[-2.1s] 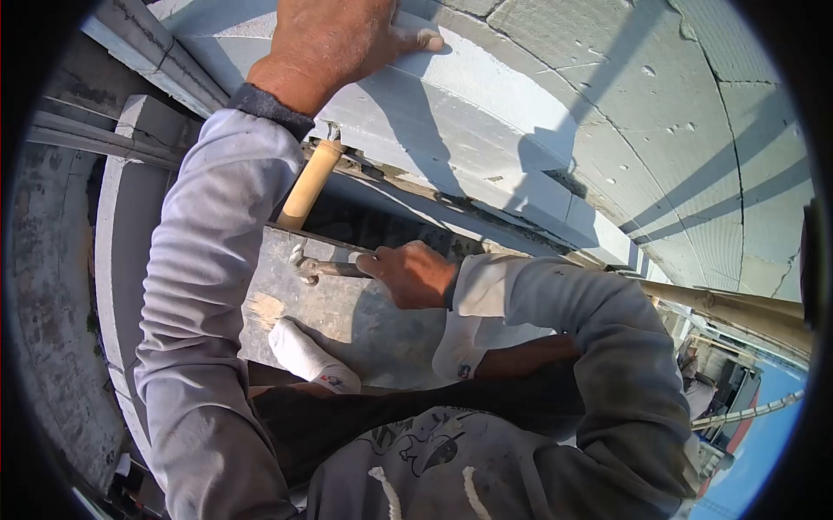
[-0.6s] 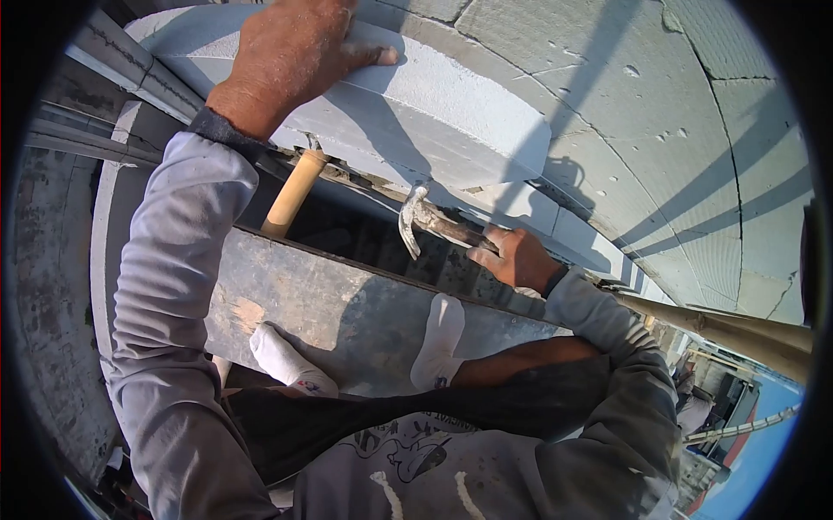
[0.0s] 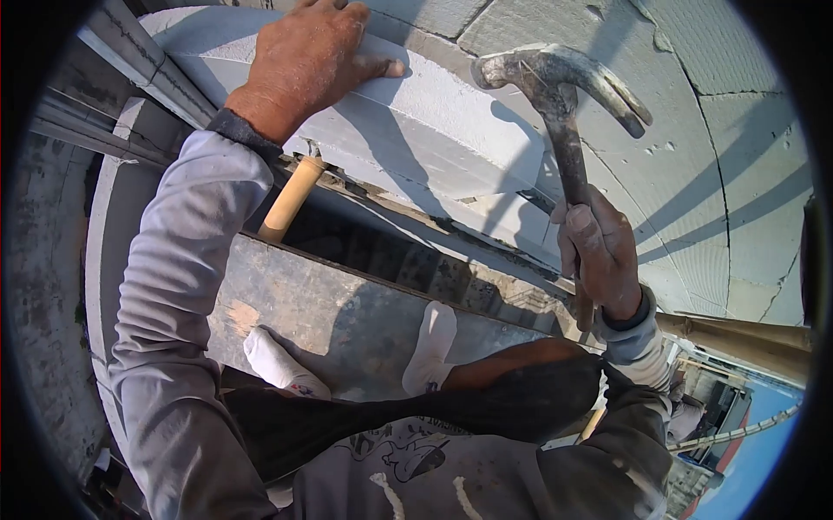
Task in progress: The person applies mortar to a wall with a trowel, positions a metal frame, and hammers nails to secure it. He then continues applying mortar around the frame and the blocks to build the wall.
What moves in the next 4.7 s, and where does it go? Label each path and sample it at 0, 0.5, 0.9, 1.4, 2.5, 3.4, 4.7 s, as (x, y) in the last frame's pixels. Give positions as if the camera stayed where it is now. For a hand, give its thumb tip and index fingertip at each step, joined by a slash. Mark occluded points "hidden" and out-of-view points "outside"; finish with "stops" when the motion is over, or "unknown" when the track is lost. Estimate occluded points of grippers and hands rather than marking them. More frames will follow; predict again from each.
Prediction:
claw hammer: (570, 162) (522, 151) (523, 153) outside (324, 34) (324, 20) outside
left hand: (383, 66)/(350, 23) (372, 42)/(342, 15) (240, 24)/(215, 22) (239, 33)/(195, 44) (223, 27)/(212, 27) (119, 55)/(132, 37) (141, 48)/(128, 58)
right hand: (573, 215)/(562, 230) (528, 179)/(532, 205) (527, 180)/(529, 190) (383, 30)/(416, 67) (331, 61)/(378, 69) (348, 43)/(389, 66) (258, 11)/(302, 31)

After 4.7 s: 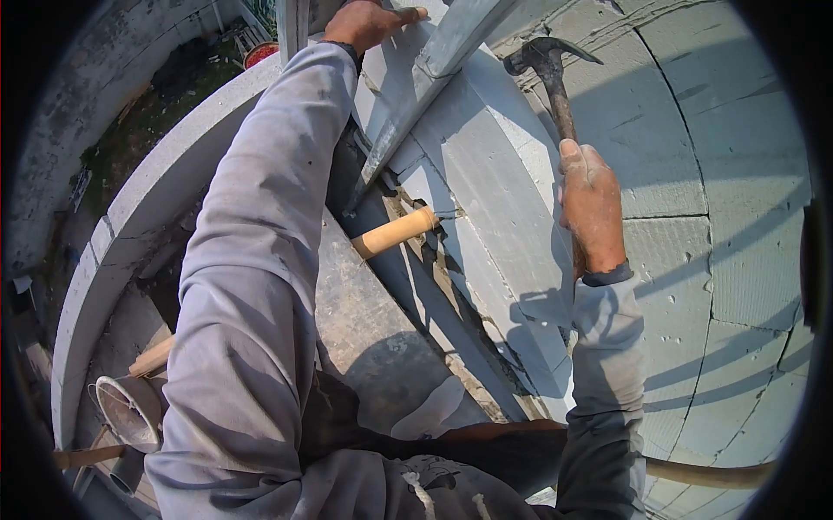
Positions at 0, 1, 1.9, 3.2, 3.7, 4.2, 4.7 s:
claw hammer: (564, 120) (317, 268) (314, 290) hidden (255, 429) stops
trowel with wooden handle: hidden hidden hidden (213, 515) (249, 377) (318, 178) (329, 120)
left hand: (412, 19)/(389, 10) (273, 142)/(271, 147) (139, 411)/(135, 400) outside/(267, 518) (260, 495)/(258, 493) (272, 468)/(268, 465) (289, 462)/(283, 461)
right hand: (568, 144)/(567, 173) (349, 294)/(351, 277) (335, 300)/(338, 265) (209, 510)/(204, 501) (272, 406)/(274, 384) (291, 191)/(299, 194) (273, 140)/(287, 128)

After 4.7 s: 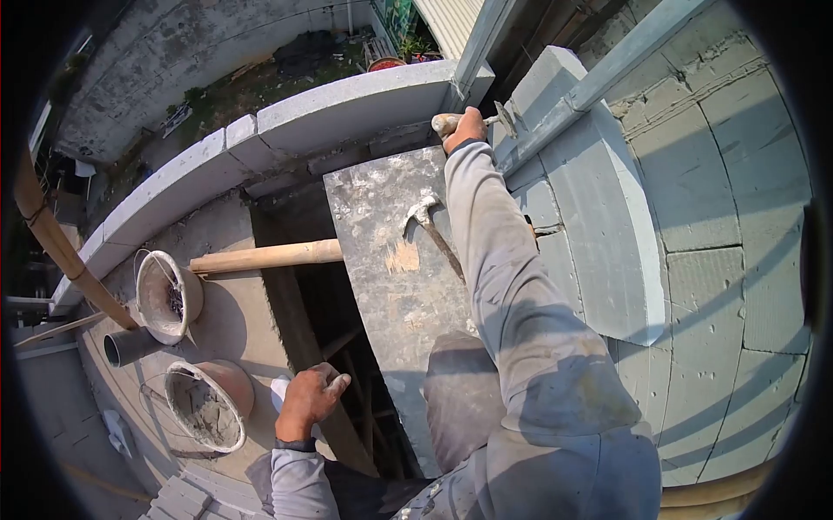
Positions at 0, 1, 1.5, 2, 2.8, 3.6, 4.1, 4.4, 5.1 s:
trowel with wooden handle: (487, 121) (482, 124) (472, 109) (479, 124) (535, 252) (555, 251) (587, 262) (547, 281) (552, 267)
left hand: (346, 380)/(336, 381) (350, 379)/(340, 370) (351, 377)/(340, 363) (361, 374)/(351, 357) (392, 387)/(383, 369) (389, 398)/(381, 378) (388, 391)/(378, 376) (400, 399)/(391, 383) (397, 397)/(390, 381)
right hand: (442, 117)/(452, 115) (435, 145)/(454, 123) (427, 141)/(447, 115) (452, 126)/(448, 136) (525, 263)/(512, 268) (551, 250)/(530, 247) (603, 257)/(583, 256) (547, 290)/(523, 292) (552, 266)/(526, 269)

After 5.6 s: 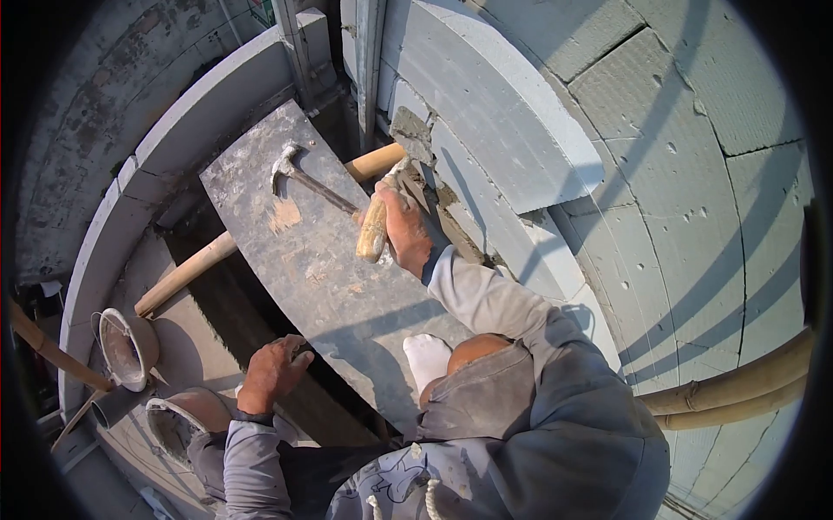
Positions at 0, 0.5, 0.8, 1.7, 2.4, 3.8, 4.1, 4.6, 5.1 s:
trowel with wooden handle: (400, 166) (427, 169) (415, 189) (522, 272) (514, 254) (447, 200) (439, 169) (424, 144) (421, 141)
left hand: (309, 356)/(300, 342) (312, 356)/(304, 342) (313, 354)/(305, 339) (311, 351)/(304, 336) (312, 353)/(305, 339) (311, 360)/(302, 346) (314, 366)/(306, 352) (315, 371)/(306, 359) (318, 359)/(308, 347)
right hand: (383, 183)/(374, 195) (401, 194)/(407, 200) (424, 234)/(438, 226) (502, 293)/(513, 293) (491, 272)/(494, 275) (432, 224)/(437, 229) (423, 194)/(427, 201) (408, 168)/(414, 170) (407, 158)/(411, 160)

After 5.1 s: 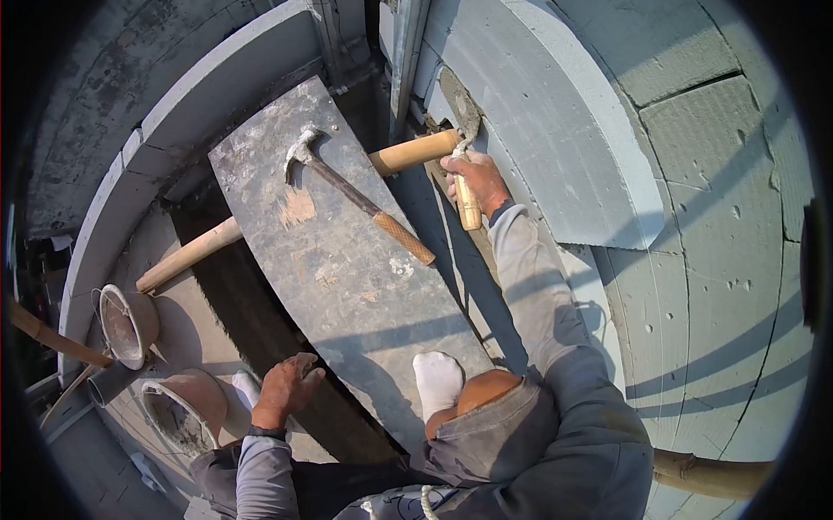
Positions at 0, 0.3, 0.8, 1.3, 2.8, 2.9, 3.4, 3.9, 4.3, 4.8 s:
trowel with wooden handle: (462, 143) (471, 150) (449, 167) (448, 162) (474, 200) (477, 211) (463, 222) (565, 327) (570, 317) (536, 357)
left hand: (321, 374)/(312, 358) (323, 366)/(314, 350) (318, 378)/(310, 363) (320, 374)/(311, 357) (324, 373)/(315, 354) (325, 374)/(315, 356) (329, 373)/(319, 355) (335, 367)/(330, 348) stops
right hand: (444, 162)/(448, 163) (454, 168)/(458, 171) (416, 183)/(424, 188) (421, 168)/(426, 177) (447, 210)/(451, 220) (444, 215)/(451, 227) (451, 259)/(469, 248) (542, 344)/(534, 346) (557, 321)/(547, 328) (514, 383)/(510, 391)

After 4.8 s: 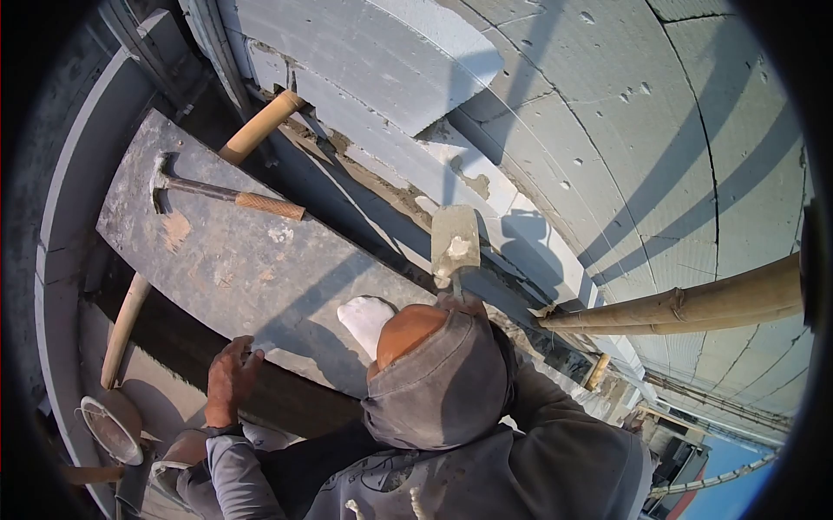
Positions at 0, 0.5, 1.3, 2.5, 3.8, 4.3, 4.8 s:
trowel with wooden handle: (456, 260) (467, 198) (474, 256) (474, 182) (386, 203) (318, 137) (259, 90)
left hand: (259, 357)/(250, 343) (263, 356)/(254, 341) (264, 349)/(256, 335) (262, 350)/(252, 338) (259, 355)/(249, 345) (252, 376)/(242, 365) (250, 377)/(241, 368)
right hand: (445, 296)/(447, 305) (440, 217)/(466, 208) (472, 287)/(480, 272) (484, 215)/(492, 210) (389, 238)/(399, 237) (306, 168)/(320, 172) (243, 118)/(249, 118)

